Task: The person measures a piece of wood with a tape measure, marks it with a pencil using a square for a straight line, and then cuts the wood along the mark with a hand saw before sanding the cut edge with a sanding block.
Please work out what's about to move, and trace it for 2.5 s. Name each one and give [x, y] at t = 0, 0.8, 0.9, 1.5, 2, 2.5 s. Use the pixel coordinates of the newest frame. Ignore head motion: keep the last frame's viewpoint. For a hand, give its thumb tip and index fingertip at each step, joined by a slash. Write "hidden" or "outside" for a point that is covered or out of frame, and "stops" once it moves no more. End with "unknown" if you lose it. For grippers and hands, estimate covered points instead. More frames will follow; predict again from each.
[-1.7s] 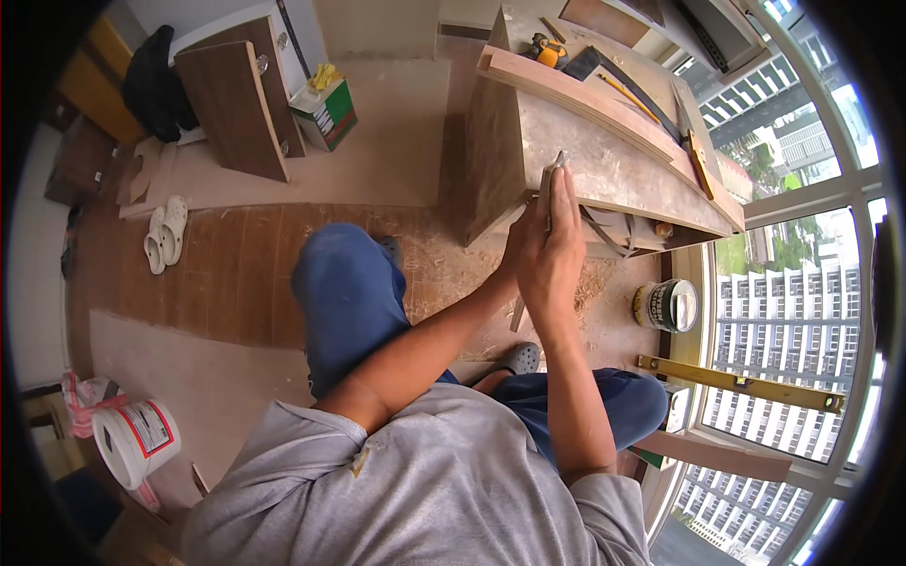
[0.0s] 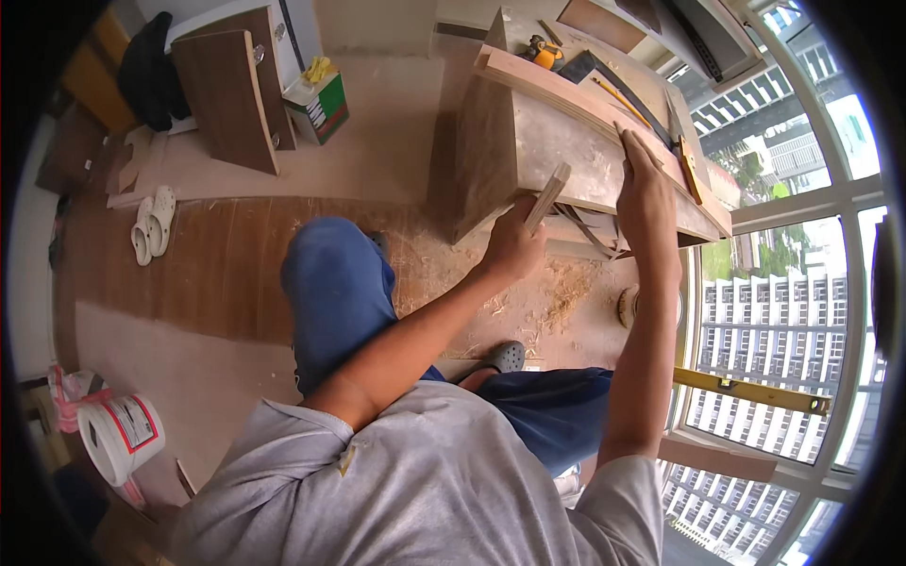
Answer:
short wooden board: [538, 212] [537, 208] [539, 207] [555, 223] [530, 230] [538, 160]
thin dark rectangular sanding plate: [623, 137] [611, 175] [575, 164] [666, 146] [618, 86] [658, 109]
left hand: [537, 218]/[539, 206] [538, 219]/[539, 202] [542, 216]/[542, 197] [570, 232]/[559, 232] [534, 192]/[552, 200] [517, 116]/[552, 113]
right hand: [634, 160]/[627, 130] [602, 186]/[605, 157] [559, 197]/[574, 168] [684, 140]/[678, 133] [658, 88]/[642, 90] [562, 233]/[590, 183]

